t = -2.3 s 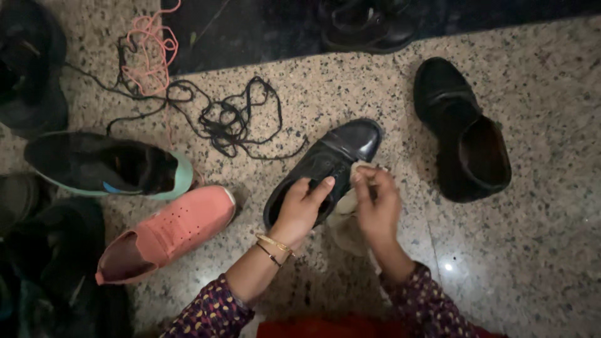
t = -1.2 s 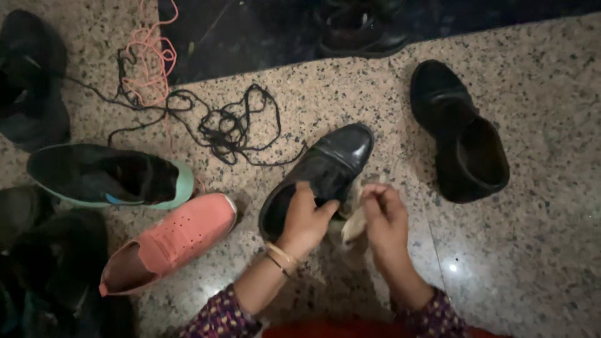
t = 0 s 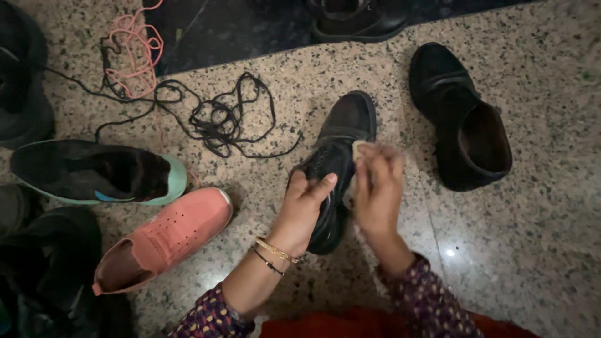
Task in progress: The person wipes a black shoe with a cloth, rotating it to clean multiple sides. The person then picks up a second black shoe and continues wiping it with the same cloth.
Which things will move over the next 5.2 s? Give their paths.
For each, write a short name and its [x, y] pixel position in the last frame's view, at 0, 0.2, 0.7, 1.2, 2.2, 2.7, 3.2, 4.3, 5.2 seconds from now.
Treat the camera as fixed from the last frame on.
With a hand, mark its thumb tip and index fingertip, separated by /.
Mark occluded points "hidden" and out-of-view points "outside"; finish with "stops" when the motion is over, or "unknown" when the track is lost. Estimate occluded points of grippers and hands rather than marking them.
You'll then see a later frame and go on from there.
black leather dress shoe: [334, 164] [336, 163] [339, 164] [340, 166] [339, 168] [351, 151] [350, 148] [337, 147] [337, 146]
beige wiping cloth: [361, 155] [340, 178] [341, 176] [342, 208] [337, 208] [351, 185] [348, 187] [365, 150] [353, 157]
left hand: [331, 176]/[322, 180] [329, 179]/[325, 180] [329, 181]/[327, 181] [331, 184]/[330, 181] [329, 181]/[328, 178] [351, 163]/[345, 162] [347, 163]/[345, 158] [327, 155]/[327, 152] [331, 158]/[328, 156]
right hand: [357, 166]/[360, 153] [342, 190]/[342, 174] [343, 186]/[341, 171] [341, 181]/[337, 169] [340, 194]/[336, 175] [356, 171]/[355, 155] [356, 166]/[355, 150] [364, 152]/[373, 129] [355, 158]/[360, 146]

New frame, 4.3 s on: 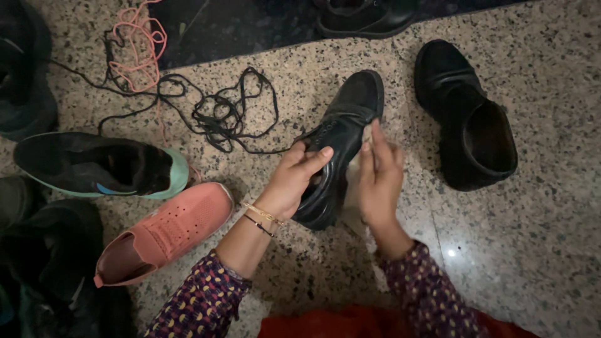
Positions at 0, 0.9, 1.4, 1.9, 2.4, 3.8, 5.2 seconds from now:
black leather dress shoe: [338, 143] [339, 141] [335, 142] [361, 120] [486, 71] [413, 115] [400, 121]
beige wiping cloth: [366, 146] [355, 153] [367, 126] [385, 145] [505, 127] [430, 165] [427, 170]
left hand: [329, 150]/[328, 147] [333, 153]/[330, 151] [341, 156]/[330, 155] [358, 163]/[353, 139] [443, 121]/[455, 119] [392, 127]/[415, 149] [429, 163]/[419, 157]
right hand: [366, 148]/[375, 124] [356, 154]/[362, 142] [367, 133]/[371, 125] [389, 138]/[397, 127] [503, 124]/[520, 114] [431, 171]/[434, 152] [436, 145]/[436, 125]

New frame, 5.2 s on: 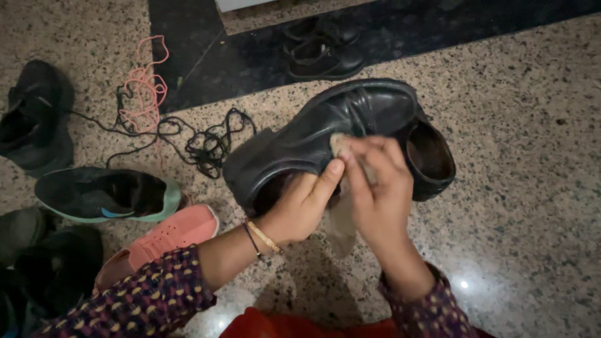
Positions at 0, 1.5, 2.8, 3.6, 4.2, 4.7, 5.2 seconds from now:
black leather dress shoe: [317, 139] [318, 150] [323, 138] [334, 142] [299, 160] [318, 132] [311, 154]
beige wiping cloth: [342, 174] [338, 150] [306, 204] [360, 184] [332, 144] [328, 212] [342, 155]
left hand: [334, 165]/[343, 167] [328, 195]/[342, 167] [310, 155]/[321, 177] [329, 168]/[343, 166] [324, 189]/[335, 179] [311, 164]/[322, 162] [323, 197]/[331, 192]
right hand: [345, 154]/[343, 140] [338, 163]/[334, 139] [317, 194]/[307, 184] [366, 176]/[371, 155] [335, 165]/[333, 138] [347, 194]/[348, 179] [345, 171]/[346, 148]

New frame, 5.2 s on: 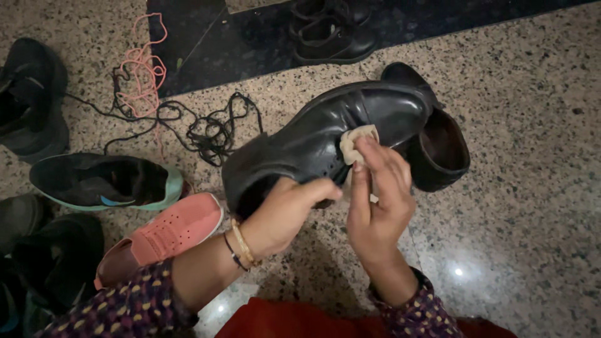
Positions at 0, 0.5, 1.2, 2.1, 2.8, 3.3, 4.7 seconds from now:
black leather dress shoe: [322, 143] [301, 159] [311, 147] [309, 157] [309, 158] [305, 161] [300, 166]
beige wiping cloth: [357, 146] [334, 122] [371, 151] [361, 155] [367, 168] [368, 141] [366, 142]
left hand: [333, 189]/[341, 183] [327, 193]/[335, 186] [333, 174]/[340, 162] [326, 178]/[331, 174] [331, 186]/[340, 181] [337, 192]/[342, 179] [340, 198]/[344, 181]
right hand: [359, 162]/[362, 138] [340, 144]/[338, 118] [373, 162]/[376, 142] [367, 167]/[366, 152] [382, 147]/[382, 132] [369, 149]/[365, 135] [374, 144]/[372, 130]

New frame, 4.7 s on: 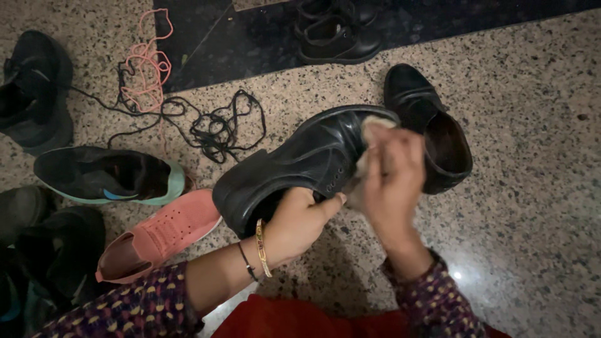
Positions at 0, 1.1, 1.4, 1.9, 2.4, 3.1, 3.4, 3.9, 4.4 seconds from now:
black leather dress shoe: [302, 164] [290, 175] [292, 173] [286, 176] [294, 177] [267, 178] [270, 167] [279, 167] [266, 153]
beige wiping cloth: [370, 141] [344, 131] [362, 174] [352, 170] [361, 145] [346, 197] [345, 194] [391, 189] [341, 158]
left hand: [343, 198]/[348, 180] [328, 209]/[331, 187] [329, 210]/[333, 193] [320, 210]/[328, 188] [293, 177]/[310, 171] [292, 204]/[297, 212] [283, 188]/[287, 191] [300, 193]/[303, 204] [287, 170]/[291, 176]
right hand: [378, 143]/[377, 129] [348, 147]/[343, 134] [376, 138]/[371, 127] [354, 143]/[349, 130] [346, 161]/[337, 139] [336, 119]/[332, 129] [373, 153]/[362, 135] [327, 161]/[323, 132] [344, 154]/[344, 138]

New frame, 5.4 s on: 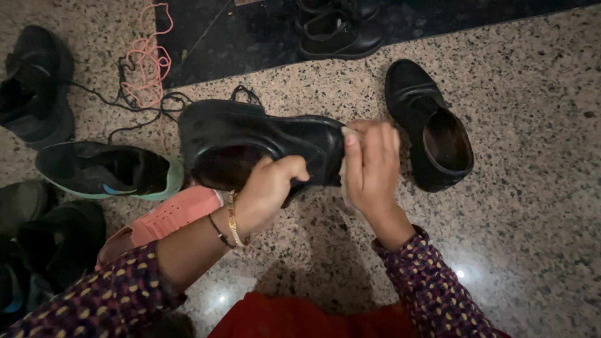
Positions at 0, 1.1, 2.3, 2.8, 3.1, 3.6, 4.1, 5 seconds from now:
black leather dress shoe: [277, 152] [291, 144] [277, 167] [280, 146] [290, 139] [277, 157] [285, 175] [292, 142]
beige wiping cloth: [347, 150] [343, 104] [342, 198] [360, 167] [360, 132] [372, 152] [342, 192] [383, 177]
left hand: [300, 169]/[303, 175] [282, 148]/[303, 132] [299, 179]/[299, 181] [276, 157]/[289, 147] [274, 146]/[301, 131] [299, 159]/[310, 164] [307, 191]/[316, 194] [276, 145]/[298, 133]
right hand: [349, 137]/[349, 128] [322, 141]/[321, 104] [323, 121]/[315, 113] [398, 114]/[377, 99] [346, 157]/[368, 106] [293, 167]/[283, 124] [311, 122]/[309, 113] [406, 145]/[385, 134]

